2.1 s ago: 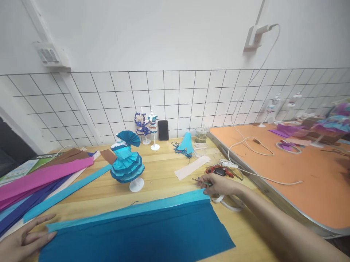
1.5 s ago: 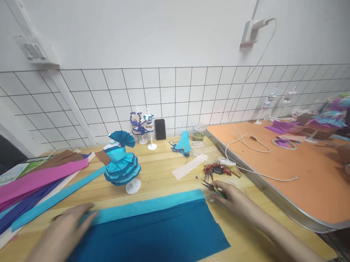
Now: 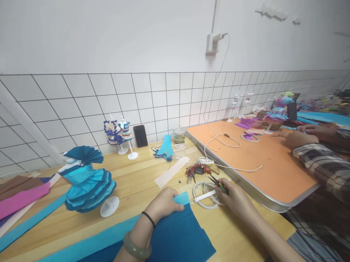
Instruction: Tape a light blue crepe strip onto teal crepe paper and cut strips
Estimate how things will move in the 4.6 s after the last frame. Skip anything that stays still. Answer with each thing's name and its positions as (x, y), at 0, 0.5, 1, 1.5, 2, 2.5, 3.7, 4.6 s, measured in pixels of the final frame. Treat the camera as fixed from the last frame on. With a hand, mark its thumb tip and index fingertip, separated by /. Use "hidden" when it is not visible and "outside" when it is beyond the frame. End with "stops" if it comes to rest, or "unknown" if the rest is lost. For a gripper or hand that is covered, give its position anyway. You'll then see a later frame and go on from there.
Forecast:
teal crepe paper with light blue strip: (156, 239) (159, 238) (163, 236) (167, 232) (167, 232) (165, 231) hidden (160, 234)
yellow and black thread snips: (220, 185) (223, 219) (210, 224) (205, 221) (203, 222) (203, 222) (194, 211) (194, 212)
left hand: (183, 209)/(178, 208) (186, 210)/(179, 210) (189, 211)/(181, 210) (191, 207)/(185, 210) (188, 207)/(187, 209) (185, 206)/(185, 207) unknown
right hand: (215, 187)/(217, 190) (220, 221)/(216, 221) (207, 213)/(209, 231) (201, 207)/(199, 225) (197, 203)/(197, 228) (194, 203)/(197, 228) (190, 200)/(190, 216) (190, 200)/(191, 217)

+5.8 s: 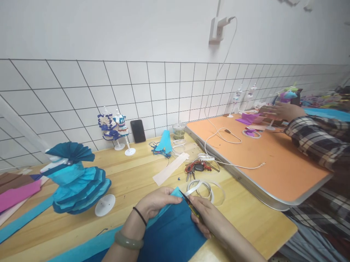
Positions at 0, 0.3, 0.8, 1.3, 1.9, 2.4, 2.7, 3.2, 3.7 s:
teal crepe paper with light blue strip: (153, 234) (153, 236) (152, 236) (152, 236) (152, 237) (152, 236) (151, 236) (149, 236) (148, 245)
yellow and black thread snips: (191, 207) (192, 207) (188, 203) (187, 202) (187, 202) (187, 201) (186, 200) (196, 198) (218, 201)
left hand: (185, 203)/(185, 203) (182, 196)/(178, 199) (183, 198)/(182, 201) (183, 198)/(183, 201) (182, 199)/(182, 202) (184, 200)/(183, 202) (184, 200)/(180, 203) (181, 195)/(179, 191) (182, 214)/(181, 198)
right hand: (187, 194)/(190, 212) (188, 195)/(193, 215) (184, 190)/(188, 209) (183, 190)/(188, 207) (183, 190)/(190, 208) (182, 189)/(188, 206) (181, 188)/(186, 203) (195, 196)/(195, 204) (216, 206)/(219, 207)

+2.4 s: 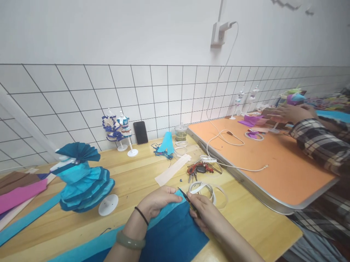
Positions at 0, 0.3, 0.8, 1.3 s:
teal crepe paper with light blue strip: (155, 236) (154, 236) (152, 235) (151, 244)
yellow and black thread snips: (190, 202) (189, 201) (198, 200) (220, 203)
left hand: (186, 201)/(185, 203) (186, 202)/(182, 204) (183, 196)/(181, 192) (184, 215)/(184, 199)
right hand: (185, 191)/(190, 207) (184, 189)/(189, 204) (197, 197)/(197, 205) (218, 208)/(221, 209)

